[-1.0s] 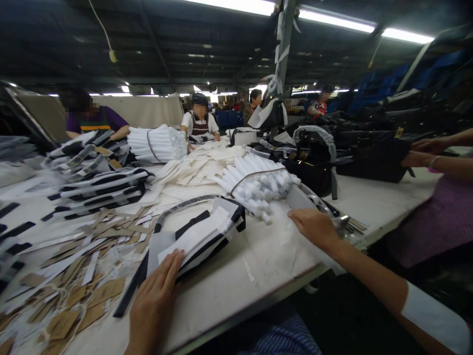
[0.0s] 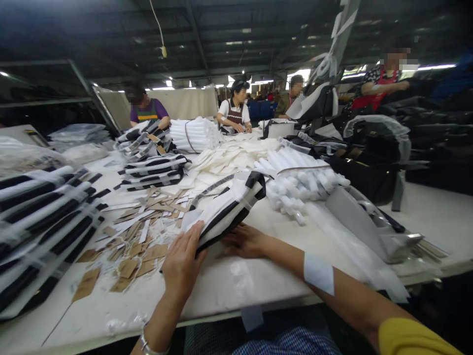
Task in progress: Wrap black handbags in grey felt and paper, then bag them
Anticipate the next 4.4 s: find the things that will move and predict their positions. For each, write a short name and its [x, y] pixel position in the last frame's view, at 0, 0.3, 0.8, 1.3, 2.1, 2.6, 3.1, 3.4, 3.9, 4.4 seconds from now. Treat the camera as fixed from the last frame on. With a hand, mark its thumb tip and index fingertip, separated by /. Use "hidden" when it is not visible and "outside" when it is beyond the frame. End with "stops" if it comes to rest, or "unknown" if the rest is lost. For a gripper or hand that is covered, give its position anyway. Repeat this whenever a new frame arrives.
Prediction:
black handbag wrapped in felt and paper: [224, 210] [225, 206] [262, 240] [255, 252] [252, 251] [254, 247] [258, 252] [259, 253] [260, 249] [258, 255]
translucent white paper strip: [242, 281] [243, 295] [243, 320] [228, 239] [220, 251] [224, 267] [233, 274] [232, 272] [233, 264] [231, 264]
left hand: [200, 243]/[202, 223] [204, 242]/[204, 223] [237, 277]/[247, 259] [242, 288]/[253, 270] [243, 284]/[252, 266] [240, 285]/[247, 268] [233, 292]/[241, 277] [230, 291]/[237, 277] [233, 291]/[239, 273] [233, 292]/[241, 273]
right hand: [226, 255]/[217, 236] [230, 263]/[223, 241] [257, 277]/[241, 272] [219, 217]/[224, 220] [218, 235]/[217, 235] [236, 268]/[227, 270] [245, 273]/[237, 278] [250, 277]/[236, 283] [249, 275]/[237, 274] [232, 240]/[228, 241]

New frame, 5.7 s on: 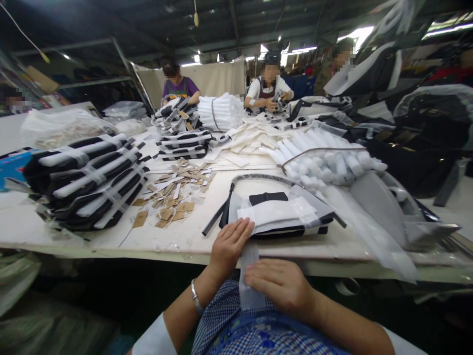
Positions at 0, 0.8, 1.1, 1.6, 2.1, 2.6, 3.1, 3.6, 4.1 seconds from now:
black handbag wrapped in felt and paper: [273, 212] [266, 208] [263, 206] [264, 207] [265, 207] [270, 206] [269, 208] [271, 208] [267, 208]
translucent white paper strip: [250, 264] [247, 218] [245, 216] [243, 214] [243, 208] [245, 207] [248, 206] [250, 206] [244, 210]
left hand: [244, 237]/[253, 224] [243, 239]/[250, 227] [240, 238]/[249, 229] [248, 241]/[252, 220] [251, 236]/[253, 217] [250, 236]/[254, 218] [253, 235]/[257, 215] [253, 236]/[257, 216] [249, 235]/[253, 218]
right hand: [256, 287]/[244, 283] [252, 208]/[245, 209] [246, 210]/[248, 211] [245, 206]/[248, 203] [337, 192]/[335, 187] unknown

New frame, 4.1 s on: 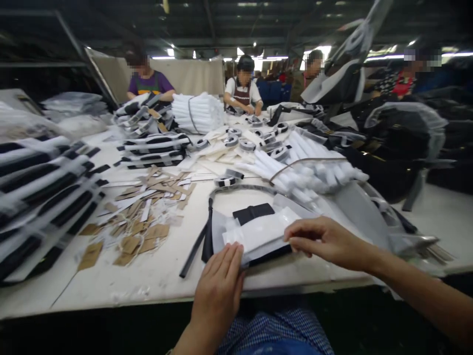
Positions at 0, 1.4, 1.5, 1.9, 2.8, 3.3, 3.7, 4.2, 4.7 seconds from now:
black handbag wrapped in felt and paper: [259, 232] [250, 231] [251, 231] [252, 233] [257, 235] [258, 235] [260, 233] [251, 241] [268, 249]
translucent white paper strip: [232, 236] [229, 235] [229, 234] [227, 236] [231, 233] [233, 235] [235, 243] [227, 261] [244, 275]
left hand: [240, 269]/[243, 247] [235, 268]/[239, 245] [235, 268]/[239, 245] [234, 271]/[240, 246] [235, 271]/[242, 246] [239, 277]/[245, 252] [213, 219]/[206, 213] [131, 200]/[163, 185] [189, 205]/[221, 218]
right hand: [291, 242]/[282, 240] [227, 225]/[224, 211] [225, 225]/[224, 213] [223, 213]/[222, 209] [222, 217]/[224, 217] [243, 209]/[238, 204] [309, 225]/[304, 216] [293, 218]/[291, 199] [299, 184]/[267, 179]

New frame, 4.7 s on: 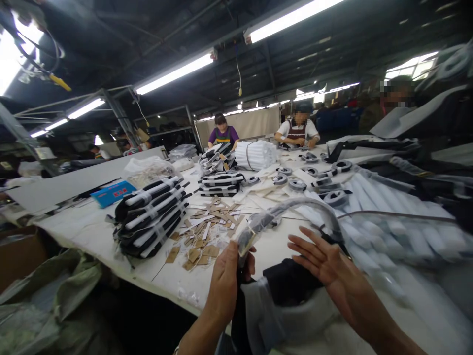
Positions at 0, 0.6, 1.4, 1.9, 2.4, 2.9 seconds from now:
black handbag wrapped in felt and paper: [288, 296] [285, 311] [266, 272] [260, 277] [262, 288] [273, 292]
translucent white paper strip: [265, 308] [259, 331] hidden hidden hidden hidden
left hand: [235, 240]/[255, 255] [263, 254]/[275, 257] [242, 235]/[250, 224] [236, 215]/[252, 212] [267, 218]/[269, 213] [268, 219]/[260, 219]
right hand: [330, 245]/[302, 231] [312, 202]/[308, 197] unknown

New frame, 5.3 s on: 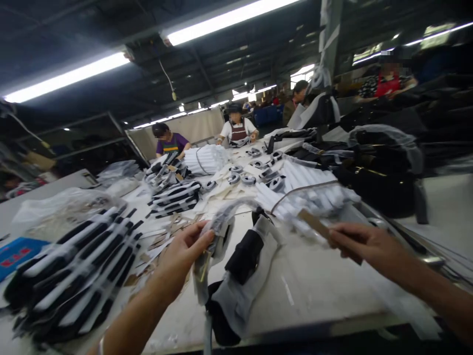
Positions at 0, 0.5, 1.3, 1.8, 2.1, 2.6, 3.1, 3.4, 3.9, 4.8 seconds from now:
black handbag wrapped in felt and paper: [242, 271] [236, 283] [231, 289] [226, 289] [229, 292] [229, 295] [232, 295] [234, 298] [238, 287] [248, 275]
brown and white cardboard strip: hidden [228, 239] [218, 228] [224, 237] [225, 237] [223, 235] [222, 238] [223, 239] [225, 236] [220, 235]
left hand: [217, 229]/[218, 222] [222, 236]/[223, 229] [221, 234]/[204, 212] [220, 237]/[223, 224] [226, 239]/[225, 227] [219, 241]/[227, 235] [217, 248]/[220, 232] [220, 257]/[221, 233] [226, 244]/[226, 229] unknown

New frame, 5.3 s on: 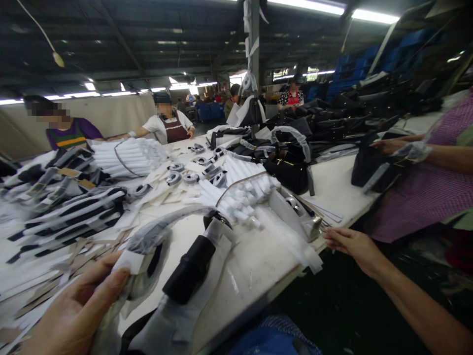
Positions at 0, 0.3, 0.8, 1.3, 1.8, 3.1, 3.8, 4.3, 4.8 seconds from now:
black handbag wrapped in felt and paper: [185, 288] [181, 290] [158, 325] [152, 333] [162, 323] hidden [172, 264] [185, 266] [171, 290]
translucent white paper strip: hidden hidden hidden hidden hidden hidden [157, 290] [174, 295] [160, 318]
brown and white cardboard strip: [130, 262] [132, 261] [147, 266] [147, 266] [153, 262] hidden hidden hidden hidden
left hand: [131, 249]/[133, 244] [130, 256]/[134, 248] [150, 274]/[149, 262] [150, 281]/[147, 264] [137, 275]/[152, 258] [93, 329]/[114, 304] [80, 303]/[78, 297] [55, 299]/[60, 291] [75, 297]/[77, 289]
right hand: [324, 228]/[323, 229] [308, 236]/[306, 236] [144, 285]/[154, 293] [147, 278]/[166, 285] [169, 255]/[183, 269] unknown

